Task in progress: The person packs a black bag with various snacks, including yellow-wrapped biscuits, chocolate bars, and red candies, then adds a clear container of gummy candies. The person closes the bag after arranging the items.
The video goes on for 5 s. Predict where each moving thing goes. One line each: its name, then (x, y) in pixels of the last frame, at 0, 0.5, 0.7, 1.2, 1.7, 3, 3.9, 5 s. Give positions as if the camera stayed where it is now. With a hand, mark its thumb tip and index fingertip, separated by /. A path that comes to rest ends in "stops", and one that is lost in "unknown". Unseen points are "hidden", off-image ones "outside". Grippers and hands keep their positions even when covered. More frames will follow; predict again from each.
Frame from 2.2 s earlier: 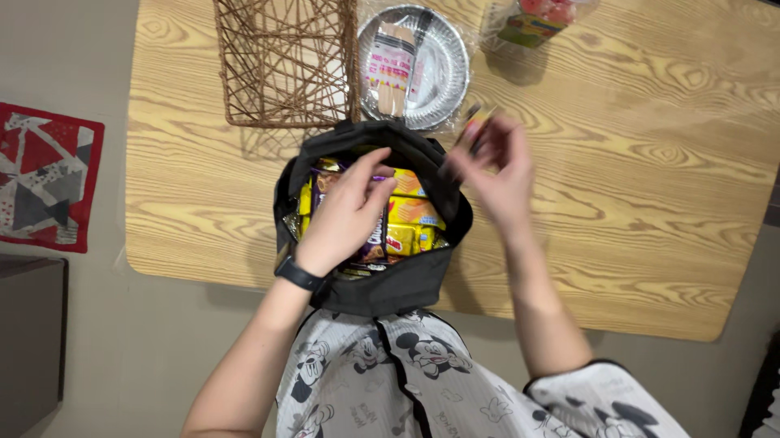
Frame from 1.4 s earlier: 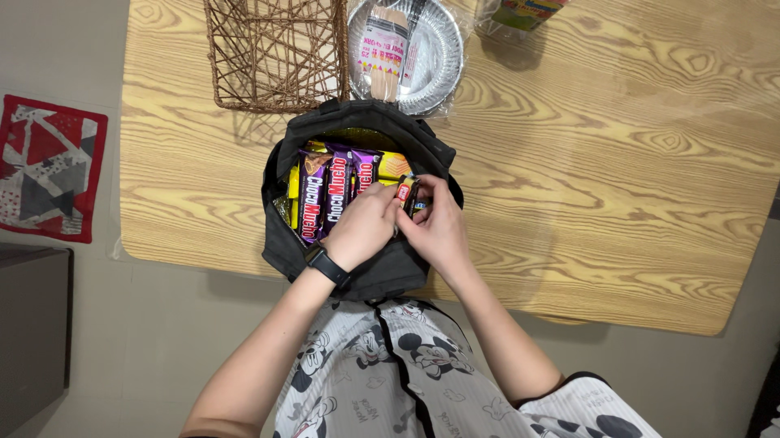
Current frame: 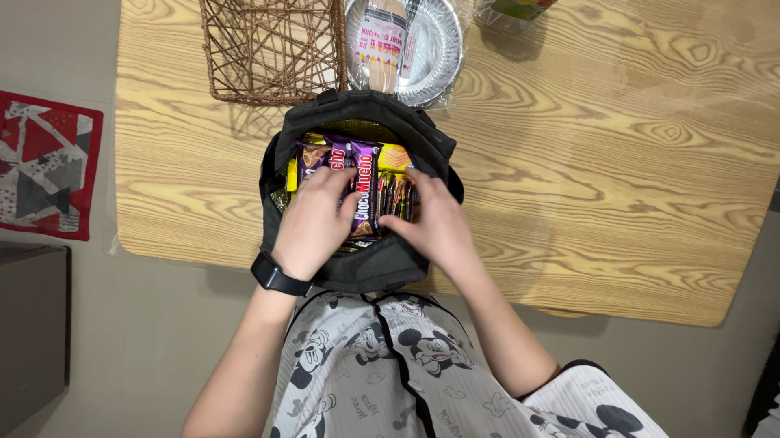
pack of wooden sporks: (380, 43) (380, 43) (380, 43) (380, 43) (380, 43) (399, 36) (472, 145) (488, 223)
left hand: (356, 195)/(353, 171) (372, 204)/(377, 185) (366, 200)/(370, 181) (363, 191)/(360, 169) (319, 141)/(317, 112) (278, 124)/(271, 99) (459, 160)/(462, 146) (419, 226)/(435, 228)
right hand: (382, 222)/(411, 169) (380, 217)/(404, 172) (383, 212)/(403, 168) (382, 220)/(408, 183) (453, 95)/(461, 110) (417, 10)/(422, 10) (579, 168)/(517, 133) (488, 234)/(495, 208)

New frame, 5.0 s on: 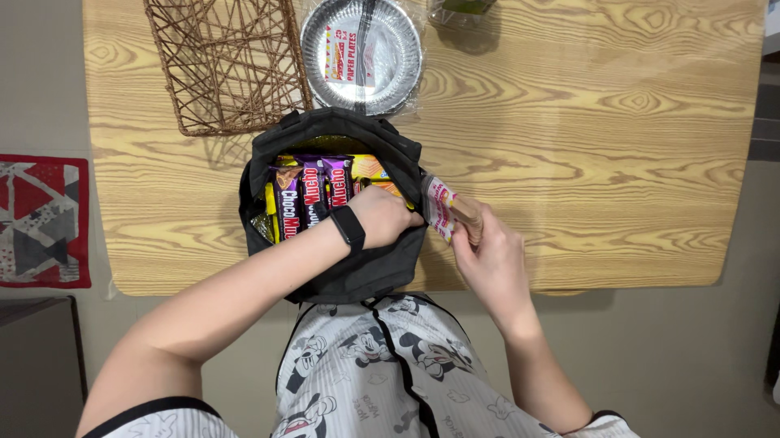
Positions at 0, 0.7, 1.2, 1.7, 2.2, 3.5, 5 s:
pack of wooden sporks: (448, 211) (434, 204) (434, 192) hidden hidden (414, 192) (414, 192)
pack of silver paper plates: (362, 56) (362, 56) (362, 56) (362, 56) (362, 56) (362, 56) (477, 15)
left hand: (402, 223)/(419, 223) (405, 233)/(400, 233) (414, 228)/(407, 227) (393, 219)/(389, 219) (380, 217)/(384, 213) (337, 162)/(342, 145) (300, 134)/(292, 116)
right hand: (459, 222)/(464, 195) (444, 214)/(455, 209) (427, 198)/(446, 194) (427, 200)/(437, 209) (414, 212)/(440, 221) (433, 73)/(444, 70) (533, 84)/(531, 59)

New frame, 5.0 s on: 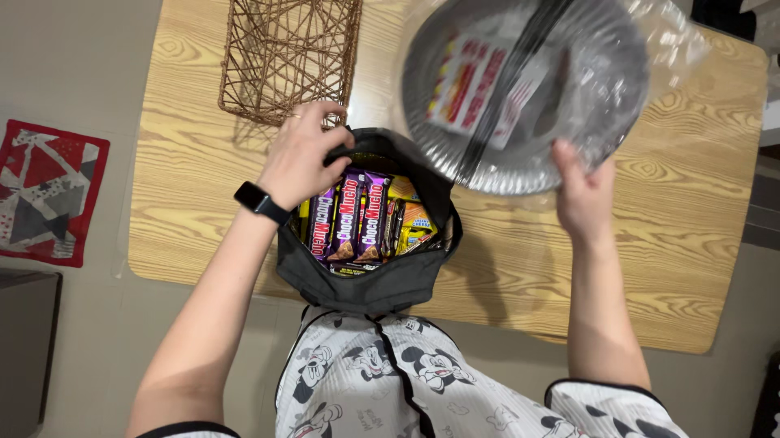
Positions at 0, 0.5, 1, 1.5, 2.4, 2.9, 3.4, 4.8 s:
pack of silver paper plates: (524, 88) (388, 186) (392, 190) (365, 171) (360, 175) (357, 173) (356, 166) (383, 181)
left hand: (345, 163)/(342, 146) (346, 136)/(344, 127) (336, 146)/(334, 119) (304, 149)/(308, 140) (306, 145)/(310, 131) (311, 148)/(314, 135) (311, 150)/(314, 137) (406, 204)/(414, 182)
right hand: (562, 151)/(562, 130) (466, 216)/(460, 190) (469, 213)/(442, 179) (433, 189)/(398, 150) (403, 186)/(384, 157) (400, 184)/(374, 154) (396, 172)/(377, 148) (451, 193)/(461, 158)

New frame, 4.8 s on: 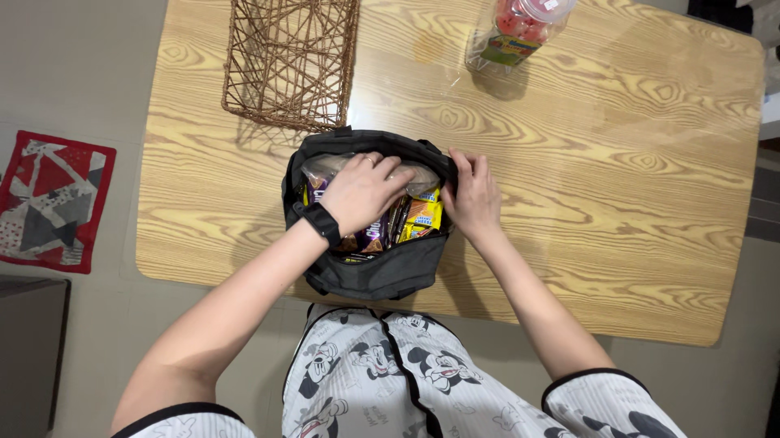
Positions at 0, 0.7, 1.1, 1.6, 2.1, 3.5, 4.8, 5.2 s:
black bag: (369, 215) (372, 216) (370, 214) (365, 212) (360, 229) stops
pack of wooden sporks: hidden (455, 215) (456, 215) (456, 222) (452, 231) stops
clear jar of red candies: (516, 33) (516, 33) (516, 33) (516, 33) (516, 33) (527, 44) (172, 166) (119, 167)
clear round jar lid: (546, 6) (546, 6) (546, 6) (546, 6) (546, 6) (563, 30) (151, 161) (117, 145)
left hand: (402, 194)/(410, 172) (397, 201)/(409, 180) (417, 221)/(406, 203) (408, 235)/(417, 224) (411, 228)/(413, 215) (290, 94)/(217, 81) (251, 200)/(149, 118) (203, 196)/(113, 130)
right hand: (447, 184)/(455, 148) (454, 194)/(473, 165) (445, 228)/(462, 197) (446, 227)/(452, 209) (496, 136)/(524, 112) (526, 61)/(602, 2) (191, 195)/(125, 92) (162, 199)/(140, 80)

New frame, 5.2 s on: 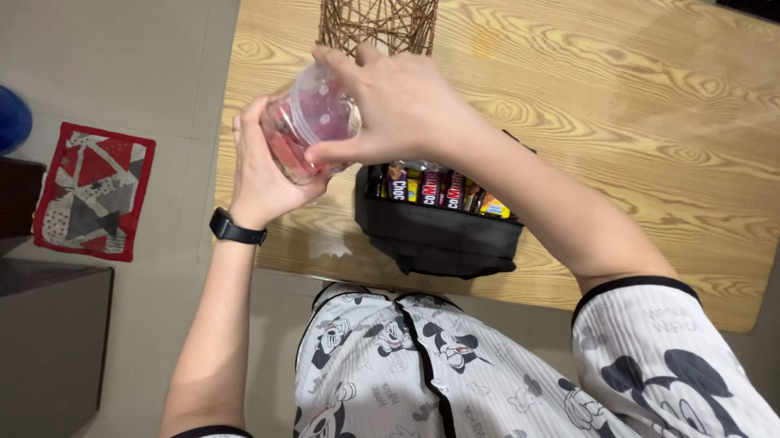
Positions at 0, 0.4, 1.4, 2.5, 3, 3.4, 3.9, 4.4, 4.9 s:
black bag: (441, 213) (441, 213) (441, 213) (441, 213) (441, 213) (473, 213) stops
clear jar of red candies: (301, 131) (313, 157) (345, 159) stops
clear round jar lid: (327, 107) (326, 146) (493, 80) (334, 231) (332, 227) stops
left hand: (327, 169)/(271, 98) (325, 194)/(293, 117) (339, 196)/(329, 129) (300, 187)/(291, 167) (355, 201)/(352, 208) (400, 203)/(386, 212) (381, 199)/(375, 208) (386, 213)/(385, 201) (382, 213)/(383, 193)
right hand: (328, 165)/(321, 49) (355, 166)/(292, 129) (481, 101)/(524, 78) (332, 262)/(344, 240) (353, 286)/(352, 255) (407, 194)/(409, 190) (416, 201)/(423, 200) (408, 223)/(405, 222) (428, 225)/(421, 218)

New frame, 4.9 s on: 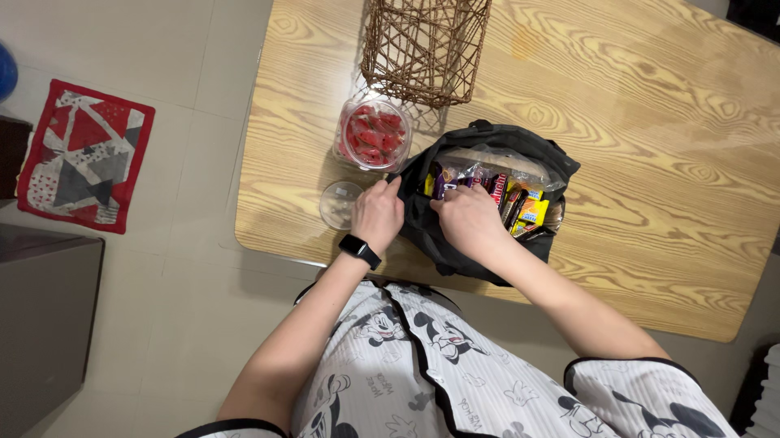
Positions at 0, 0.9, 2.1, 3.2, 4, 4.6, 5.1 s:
red wrapped lollipop: hidden hidden hidden hidden (462, 163) (419, 168) hidden
left hand: (396, 199)/(398, 178) (398, 197)/(399, 182) (401, 194)/(399, 173) (409, 192)/(405, 177) (403, 189)/(398, 180) (402, 183)/(398, 185) (403, 179)/(400, 180)
right hand: (444, 215)/(436, 208) (368, 144)/(373, 125) (418, 162)/(416, 158) (387, 141)/(398, 123) (468, 174)/(465, 161) (436, 197)/(426, 193) (423, 182)/(414, 176)

